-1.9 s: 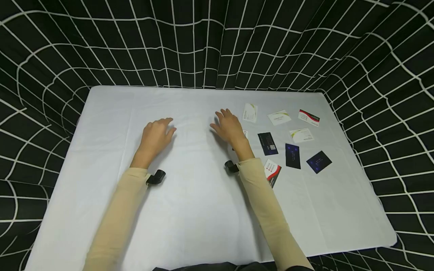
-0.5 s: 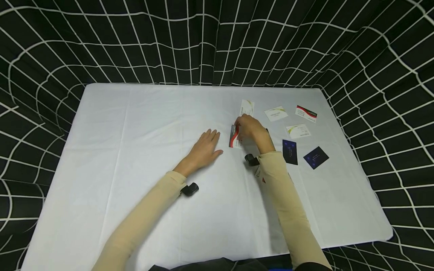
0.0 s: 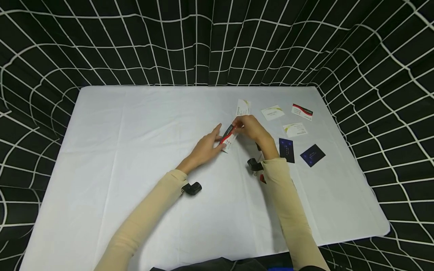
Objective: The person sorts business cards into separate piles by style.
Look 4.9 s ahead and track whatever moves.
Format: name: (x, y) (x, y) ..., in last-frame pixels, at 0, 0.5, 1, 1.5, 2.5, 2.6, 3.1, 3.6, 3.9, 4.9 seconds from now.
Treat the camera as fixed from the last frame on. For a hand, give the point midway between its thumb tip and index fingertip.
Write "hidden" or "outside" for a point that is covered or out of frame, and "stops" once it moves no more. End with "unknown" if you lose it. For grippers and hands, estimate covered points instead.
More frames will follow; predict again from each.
red, white and black business card: (229, 138) (207, 134) (181, 137) (163, 140) stops
red, white and black business card: (262, 178) (262, 178) (262, 178) (262, 178) (262, 178) (262, 178) (262, 178) (262, 178) (269, 165) (278, 162)
left hand: (227, 133) (207, 132) (181, 133) (159, 134) (159, 136) (159, 135) (195, 148) (230, 159) (244, 163) (259, 167)
right hand: (238, 129) (222, 132) (197, 136) (179, 142) (180, 141) (182, 141) (211, 148) (257, 158) (267, 164) (269, 158)

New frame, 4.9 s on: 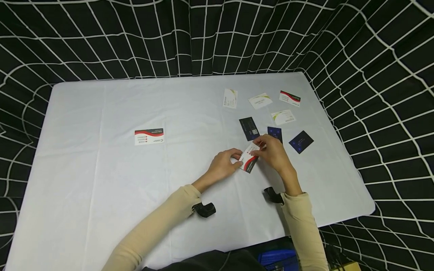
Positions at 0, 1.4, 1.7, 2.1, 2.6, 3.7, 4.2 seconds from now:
red, white and black business card: (250, 157) (179, 141) (154, 135) (144, 133) (145, 136) (147, 136) (140, 137)
left hand: (247, 158) (176, 137) (151, 129) (140, 128) (141, 130) (138, 127) (180, 119)
right hand: (257, 148) (197, 136) (175, 133) (165, 133) (165, 134) (165, 133) (197, 121)

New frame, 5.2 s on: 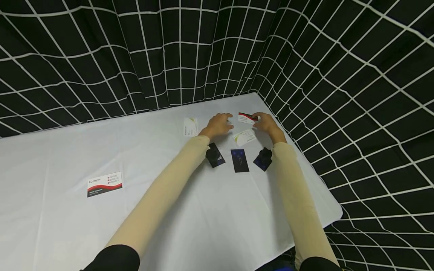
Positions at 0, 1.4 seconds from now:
red, white and black business card: (248, 118) (214, 119)
left hand: (237, 121) (212, 113)
right hand: (258, 120) (227, 116)

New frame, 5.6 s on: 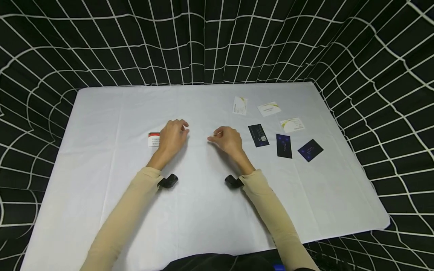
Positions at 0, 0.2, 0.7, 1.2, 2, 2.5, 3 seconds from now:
dark business card with QR code: (258, 135) (258, 135) (259, 131) (248, 131) (193, 133) (187, 134) (188, 135)
left hand: (193, 128) (220, 131) (261, 129) (248, 127) (196, 130) (191, 132) (191, 134)
right hand: (217, 136) (246, 132) (265, 137) (255, 132) (208, 131) (201, 132) (201, 134)

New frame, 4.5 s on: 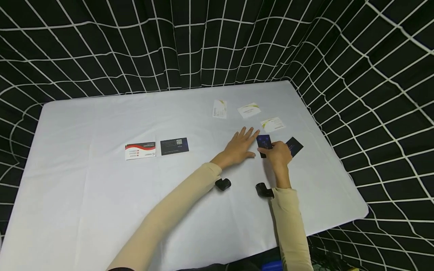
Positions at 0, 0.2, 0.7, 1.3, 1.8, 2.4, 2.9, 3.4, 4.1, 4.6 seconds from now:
dark blue business card: (264, 144) (266, 143) (267, 143) (263, 145) (243, 142) (212, 134) (176, 137) (172, 143) (174, 144) (176, 144)
left hand: (261, 143) (270, 141) (269, 141) (261, 143) (242, 138) (211, 131) (175, 133) (170, 139) (171, 142) (173, 138)
right hand: (270, 147) (271, 146) (269, 143) (270, 145) (255, 141) (226, 133) (190, 132) (188, 139) stops

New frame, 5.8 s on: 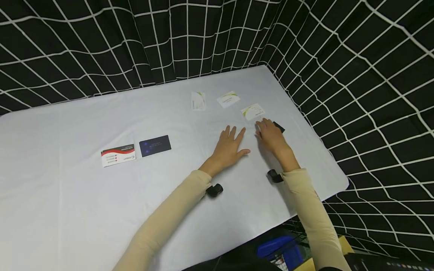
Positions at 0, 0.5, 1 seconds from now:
dark blue business card: (278, 128) (273, 132) (266, 136)
left hand: (252, 139) (272, 141) (267, 135)
right hand: (262, 127) (278, 128) (270, 127)

